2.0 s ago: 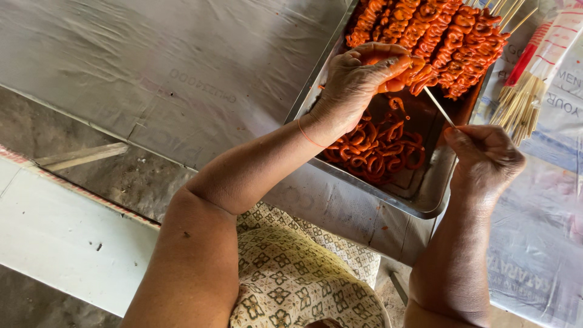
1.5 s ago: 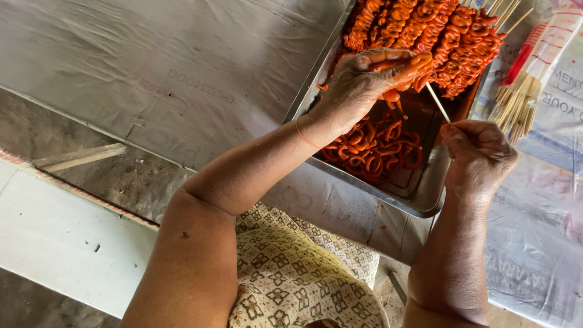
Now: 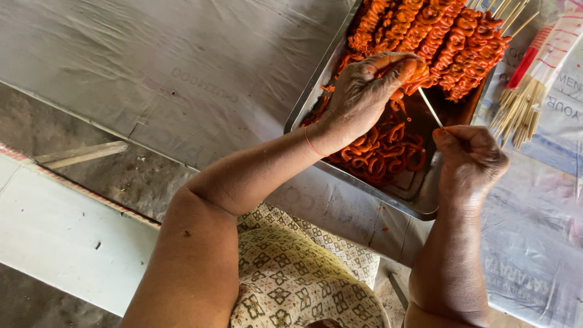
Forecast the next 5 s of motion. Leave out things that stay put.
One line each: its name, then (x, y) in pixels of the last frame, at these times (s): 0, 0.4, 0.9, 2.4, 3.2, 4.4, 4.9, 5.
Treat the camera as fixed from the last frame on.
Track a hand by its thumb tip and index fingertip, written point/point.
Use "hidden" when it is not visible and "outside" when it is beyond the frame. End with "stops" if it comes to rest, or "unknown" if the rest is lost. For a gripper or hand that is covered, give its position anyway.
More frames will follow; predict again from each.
bamboo skewer: (428, 103) (441, 101) (444, 104) (420, 103) (424, 98) (492, 91) (514, 88) (512, 89)
orange marinated intestine strand: (414, 76) (428, 66) (422, 75) (405, 73) (432, 122) (492, 90) (514, 87) (512, 88)
left hand: (405, 67)/(419, 62) (409, 66)/(419, 59) (401, 54)/(410, 51) (400, 57)/(412, 52) (431, 113)/(439, 106) (411, 100)/(412, 94) (399, 62)/(399, 68) (385, 76)/(379, 76)
right hand: (441, 135)/(448, 135) (454, 130)/(456, 129) (461, 134)/(469, 131) (434, 135)/(427, 134) (437, 135)/(434, 133) (490, 118)/(487, 126) (507, 116)/(505, 125) (508, 115)/(505, 126)

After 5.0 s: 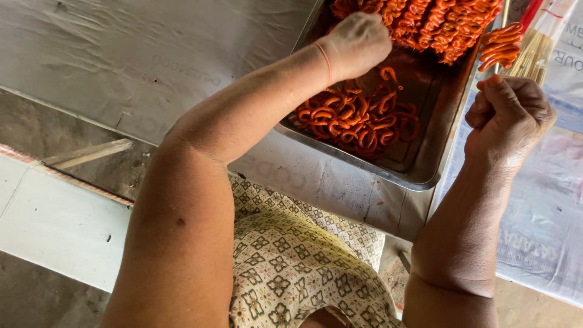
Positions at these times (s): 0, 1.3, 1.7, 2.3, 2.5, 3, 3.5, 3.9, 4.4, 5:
bamboo skewer: (500, 47) (507, 40) (503, 49) (508, 44) (504, 45) (472, 49) (426, 57) (415, 60) (411, 66) (407, 65)
orange marinated intestine strand: (500, 46) (507, 39) (502, 48) (508, 43) (504, 44) (472, 51) (431, 70) (422, 72) (418, 78) (414, 78)
orange marinated intestine strand: hidden (392, 59) (398, 72) (378, 73) (386, 68) (407, 56) (359, 41) (355, 47) (351, 47) (350, 46)
left hand: (369, 47)/(363, 48) (403, 22)/(389, 29) (412, 20)/(413, 27) (358, 71)/(363, 78) (383, 78)/(383, 79) (400, 58)/(396, 60) (364, 14)/(369, 11) (361, 17)/(370, 11) (359, 15)/(367, 7) (357, 14)/(364, 7)
right hand: (497, 77)/(495, 89) (498, 75)/(497, 85) (494, 81)/(493, 87) (499, 76)/(499, 86) (497, 76)/(495, 85) (472, 84)/(474, 88) (445, 89)/(444, 94) (437, 88)/(436, 93) (435, 93)/(433, 98) (431, 93)/(430, 99)

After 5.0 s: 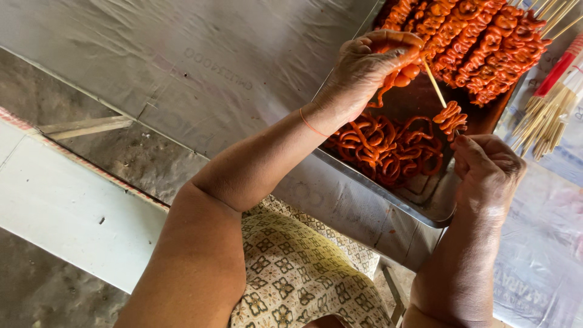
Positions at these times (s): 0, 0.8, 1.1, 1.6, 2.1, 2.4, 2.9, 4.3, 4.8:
bamboo skewer: (445, 106) (444, 107) (447, 106) (465, 103) (453, 108) (450, 108) (476, 103) (447, 107) (460, 106)
orange marinated intestine strand: (450, 119) (450, 121) (453, 120) (472, 116) (461, 120) (458, 121) (480, 116) (454, 119) (469, 117)
orange marinated intestine strand: (394, 77) (400, 82) (415, 80) (420, 70) (421, 68) (425, 73) (438, 76) (427, 77) (432, 79)
left hand: (409, 48)/(416, 42) (416, 60)/(421, 54) (424, 71)/(431, 68) (416, 61)/(422, 61) (412, 58)/(418, 52) (416, 65)/(420, 61) (423, 79)/(427, 77) (421, 72)/(424, 67) (418, 69)/(423, 66)
right hand: (465, 138)/(462, 143) (463, 137)/(461, 144) (468, 137)/(466, 143) (483, 138)/(487, 143) (474, 141)/(480, 144) (471, 140)/(477, 144) (489, 139)/(491, 141) (468, 138)/(476, 140) (486, 141)/(490, 140)

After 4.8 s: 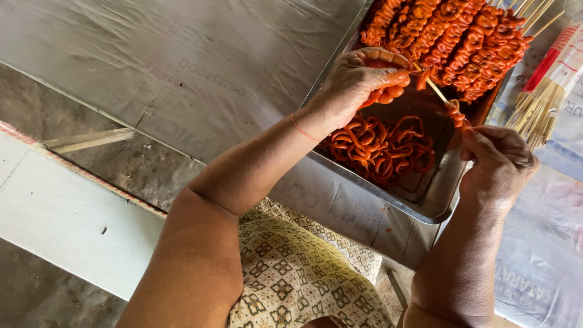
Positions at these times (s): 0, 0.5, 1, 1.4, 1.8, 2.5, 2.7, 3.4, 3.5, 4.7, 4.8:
bamboo skewer: (446, 102) (440, 103) (434, 102) (433, 101) (454, 98) (442, 104) (439, 103) (439, 105) (439, 105) (440, 99) (437, 101)
orange marinated intestine strand: (455, 113) (452, 114) (443, 112) (440, 112) (460, 111) (452, 114) (450, 112) (449, 115) (449, 115) (448, 110) (445, 112)
orange marinated intestine strand: (415, 77) (408, 74) (406, 71) (411, 73) (433, 68) (416, 74) (413, 74) (412, 76) (412, 76) (416, 64) (414, 67)
left hand: (402, 68)/(407, 66) (395, 54)/(399, 51) (396, 58)/(406, 57) (404, 67)/(415, 60) (408, 76)/(414, 67) (398, 62)/(403, 59) (398, 61)/(403, 59) (395, 62)/(402, 57) (397, 63)/(402, 58) (400, 60)/(404, 44) (398, 58)/(407, 47)
right hand: (473, 135)/(476, 134) (470, 138)/(476, 138) (458, 133)/(465, 135) (450, 130)/(452, 130) (473, 136)/(469, 136) (467, 135)/(471, 134) (465, 136)/(470, 135) (463, 135)/(469, 135) (463, 134)/(468, 135) (459, 130)/(462, 135) (457, 131)/(461, 136)

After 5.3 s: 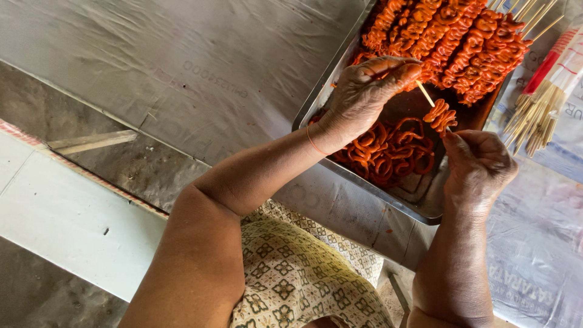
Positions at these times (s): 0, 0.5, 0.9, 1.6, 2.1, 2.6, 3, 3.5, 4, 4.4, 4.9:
bamboo skewer: (433, 106) (452, 103) (448, 110) (440, 107) (455, 103) (446, 108) (441, 106) (435, 105) (452, 106) (445, 108) (434, 105)
orange marinated intestine strand: (440, 117) (460, 114) (460, 119) (450, 117) (465, 115) (459, 116) (452, 115) (445, 114) (462, 117) (458, 117) (443, 115)
orange marinated intestine strand: (411, 77) (438, 86) (428, 94) (425, 90) (437, 85) (425, 92) (423, 89) (418, 89) (435, 88) (424, 90) (418, 86)
left hand: (406, 77)/(418, 69) (412, 84)/(415, 81) (401, 67)/(409, 64) (408, 78)/(413, 73) (410, 86)/(412, 82) (399, 67)/(405, 63) (401, 71)/(406, 65) (412, 81)/(417, 81) (404, 74)/(409, 72) (397, 67)/(404, 61) (407, 73)/(414, 68)
right hand: (450, 135)/(458, 135) (474, 136)/(475, 140) (477, 140)/(487, 140) (463, 136)/(471, 139) (480, 135)/(483, 134) (475, 138)/(486, 138) (466, 135)/(474, 138) (460, 131)/(467, 133) (478, 139)/(479, 136) (477, 143)/(483, 139) (458, 137)/(462, 138)

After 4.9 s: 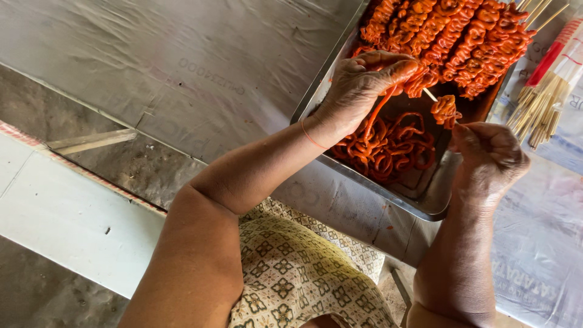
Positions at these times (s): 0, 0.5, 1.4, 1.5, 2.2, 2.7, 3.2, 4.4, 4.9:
bamboo skewer: (435, 100) (456, 96) (442, 102) (440, 101) (460, 97) (448, 102) (441, 100) (430, 97) (428, 97)
orange marinated intestine strand: (445, 110) (466, 108) (455, 112) (453, 111) (470, 109) (461, 112) (451, 111) (443, 112) (445, 114)
orange marinated intestine strand: (418, 81) (438, 75) (422, 83) (421, 82) (442, 74) (426, 81) (422, 79) (412, 82) (422, 92)
left hand: (407, 67)/(414, 62) (405, 73)/(412, 68) (403, 67)/(408, 64) (405, 70)/(411, 67) (403, 69)/(411, 65) (398, 61)/(404, 55) (410, 72)/(414, 68) (410, 73)/(421, 69) (435, 106)/(426, 105)
right hand: (460, 133)/(463, 133) (477, 131)/(483, 135) (470, 135)/(482, 139) (466, 135)/(478, 140) (486, 135)/(482, 133) (480, 141)/(483, 136) (466, 131)/(470, 133) (456, 130)/(462, 137) (454, 130)/(460, 138)

